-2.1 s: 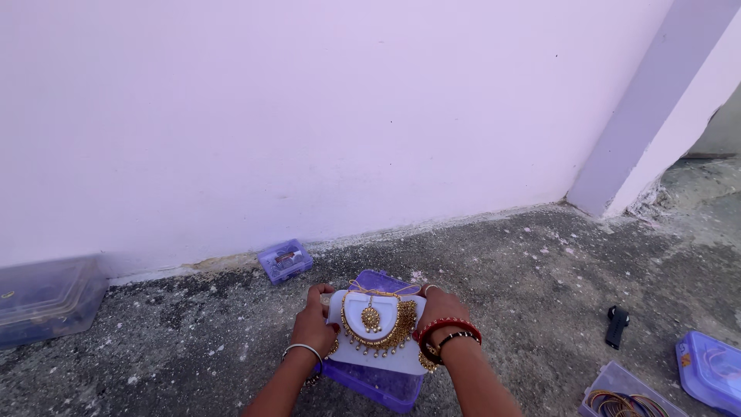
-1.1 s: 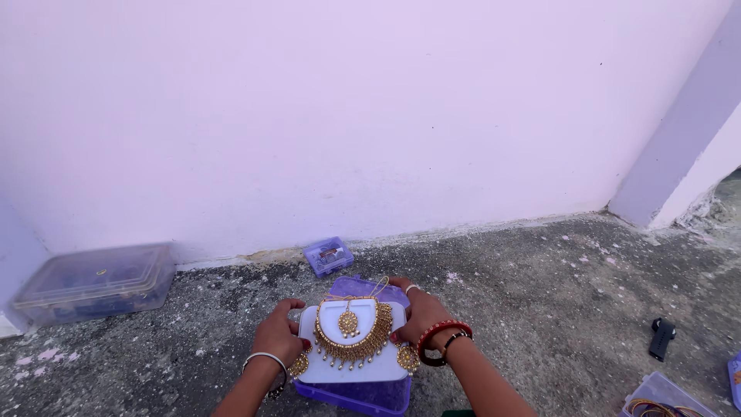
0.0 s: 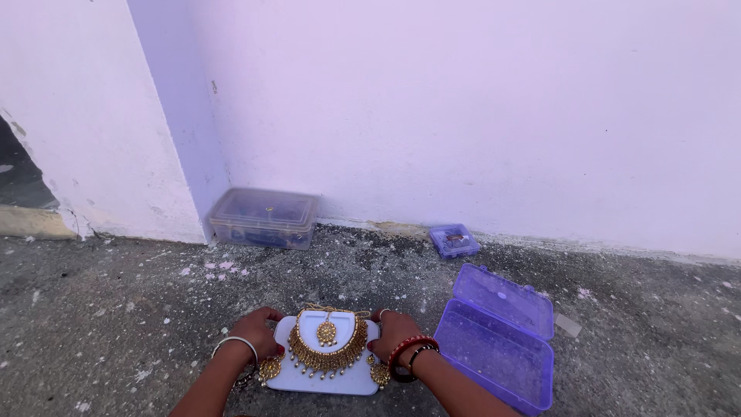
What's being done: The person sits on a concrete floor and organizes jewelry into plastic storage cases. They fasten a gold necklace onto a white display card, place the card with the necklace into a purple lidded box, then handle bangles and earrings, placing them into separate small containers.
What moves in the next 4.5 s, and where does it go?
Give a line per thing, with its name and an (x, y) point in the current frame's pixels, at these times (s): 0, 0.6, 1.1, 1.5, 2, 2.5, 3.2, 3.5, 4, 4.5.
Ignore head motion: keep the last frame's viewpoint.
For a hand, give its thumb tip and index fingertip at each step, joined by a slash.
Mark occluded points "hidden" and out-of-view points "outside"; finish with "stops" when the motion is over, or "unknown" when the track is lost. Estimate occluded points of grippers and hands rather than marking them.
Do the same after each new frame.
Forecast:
white display card with gold necklace set: (325, 352) (353, 353) (353, 353) (353, 353) (353, 353) (353, 353) (353, 353) (353, 353) (353, 353) (337, 348)
purple plastic box with hinged lid: (496, 342) (496, 342) (496, 329) (561, 290) (525, 309) (511, 268) (498, 289) (467, 311) (484, 342) (484, 342)
left hand: (284, 354)/(279, 323) (376, 324)/(368, 311) (438, 291)/(404, 297) (445, 235)/(438, 250) (430, 272)/(433, 276) (426, 248)/(426, 256) (421, 223)/(406, 235) (400, 260)/(388, 261) (289, 308)/(287, 304) (286, 322)/(280, 325)
right hand: (370, 347)/(373, 321) (536, 316)/(548, 326) (510, 302)/(524, 308) (537, 262)/(531, 261) (520, 294)/(499, 278) (534, 295)/(529, 264) (508, 289)/(512, 287) (489, 298)/(494, 309) (444, 311)/(435, 303) (386, 341)/(396, 318)

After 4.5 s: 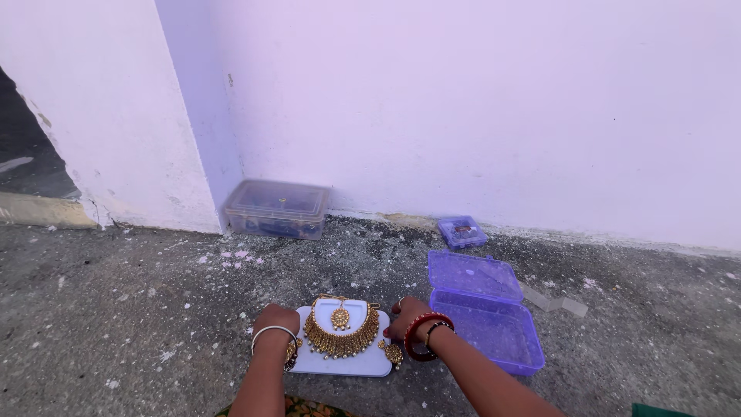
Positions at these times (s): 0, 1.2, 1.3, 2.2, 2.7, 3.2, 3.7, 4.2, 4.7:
white display card with gold necklace set: (340, 338) (340, 333) (340, 332) (389, 300) (494, 309) (590, 313) (543, 319) (523, 328) (518, 329)
left hand: (288, 314)/(282, 317) (290, 320)/(288, 323) (290, 320)/(288, 323) (340, 302)/(339, 306) (389, 295)/(382, 297) (445, 296)/(433, 292) (437, 317)/(424, 314) (432, 334)/(417, 314) (411, 317)/(401, 310)
right hand: (388, 334)/(398, 312) (356, 309)/(392, 315) (357, 308)/(391, 313) (407, 274)/(434, 280) (504, 313)/(490, 284) (553, 318)/(541, 293) (530, 325)/(525, 303) (517, 338)/(517, 321) (513, 340)/(513, 324)

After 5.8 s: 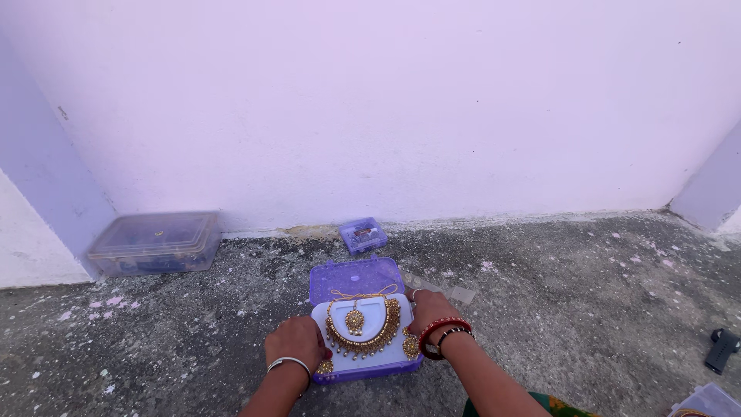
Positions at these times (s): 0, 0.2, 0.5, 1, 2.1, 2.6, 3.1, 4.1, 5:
left hand: (329, 358)/(318, 351) (324, 351)/(311, 347) (318, 347)/(311, 343) (324, 359)/(312, 351) (323, 342)/(296, 328) (350, 340)/(351, 282) (348, 362)/(352, 310) (346, 329)/(339, 308) (334, 312)/(336, 309)
right hand: (410, 331)/(409, 298) (409, 334)/(413, 303) (409, 343)/(409, 303) (410, 340)/(406, 303) (409, 325)/(408, 299) (385, 353)/(373, 299) (384, 353)/(376, 309) (390, 348)/(379, 311) (388, 350)/(379, 318)

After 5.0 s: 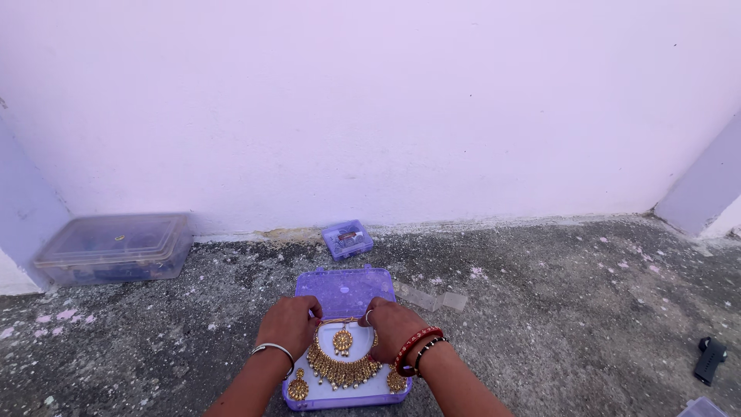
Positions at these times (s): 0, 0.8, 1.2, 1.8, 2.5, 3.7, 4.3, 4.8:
white display card with gold necklace set: (344, 363) (343, 360) (343, 360) (343, 360) (343, 360) (330, 297) (302, 288) (301, 281)
purple plastic box with hinged lid: (345, 344) (346, 341) (342, 344) (344, 353) (346, 353) (336, 295) (308, 285) (305, 278)
left hand: (316, 321)/(318, 317) (295, 293)/(303, 309) (257, 279)/(288, 292) (313, 391)/(321, 352) (319, 382)/(325, 355) (291, 319)/(272, 303) (255, 293)/(259, 301) (252, 281)/(254, 299)
right hand: (373, 362)/(364, 327) (390, 291)/(408, 293) (422, 260)/(391, 293) (382, 375)/(384, 344) (388, 385)/(390, 363) (379, 308)/(393, 294) (344, 315)/(361, 269) (341, 316)/(356, 267)

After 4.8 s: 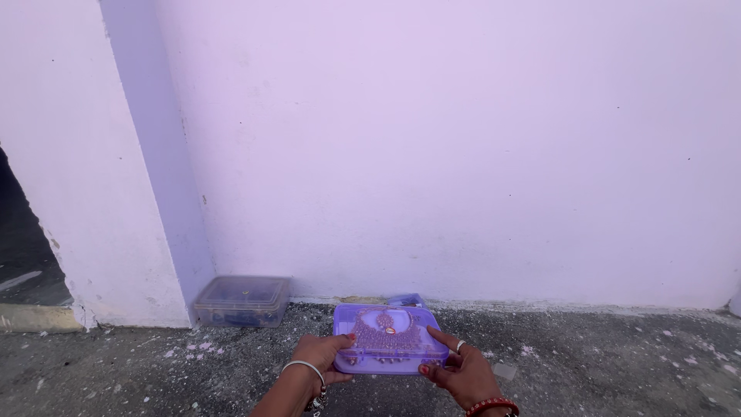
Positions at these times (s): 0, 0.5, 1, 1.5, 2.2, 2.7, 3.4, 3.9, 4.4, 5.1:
white display card with gold necklace set: (388, 339) (391, 337) (394, 336) (373, 334) (332, 314) stops
purple plastic box with hinged lid: (388, 339) (392, 339) (397, 338) (377, 338) (334, 317) stops
small purple lidded container: (406, 301) (406, 301) (406, 301) (406, 301) (406, 301) (415, 305) (380, 292) (286, 277) (255, 283) (273, 293)
left hand: (353, 336)/(351, 351) (374, 354)/(355, 355) (370, 360)/(356, 343) (332, 367)/(326, 352) (313, 359)/(317, 350) (330, 368)/(332, 359) (324, 356)/(327, 349) (285, 332)/(295, 333) (271, 334)/(286, 339) (368, 367)/(368, 360)
right hand: (421, 369)/(431, 332) (425, 367)/(435, 336) (449, 347)/(445, 340) (417, 346)/(415, 336) (366, 330)/(366, 314) (415, 330)/(432, 304) (379, 307)/(407, 298) (288, 291)/(321, 279) (263, 299)/(286, 287) (414, 349)/(421, 340)

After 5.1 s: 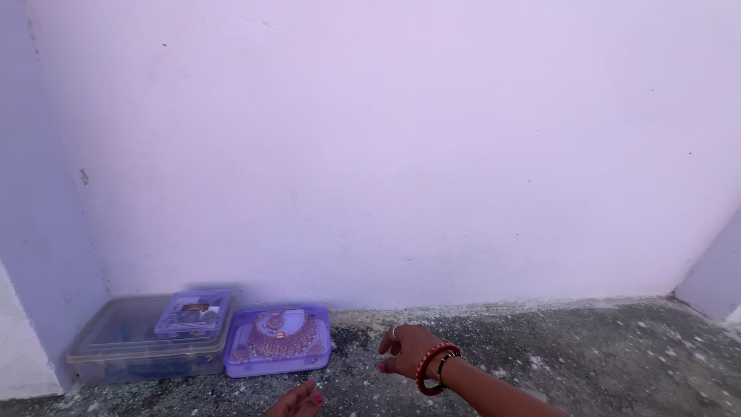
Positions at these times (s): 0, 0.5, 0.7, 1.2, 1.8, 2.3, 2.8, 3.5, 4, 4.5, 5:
bunch of colorful bangles: hidden outside outside outside outside outside outside outside outside outside (383, 407)
left hand: (316, 387)/(314, 375) (503, 414)/(494, 405) outside outside outside outside outside outside outside outside outside
right hand: (379, 369)/(384, 354) outside/(624, 415) outside outside outside (456, 414)/(450, 414) outside/(367, 415) outside outside outside (379, 403)/(388, 403)

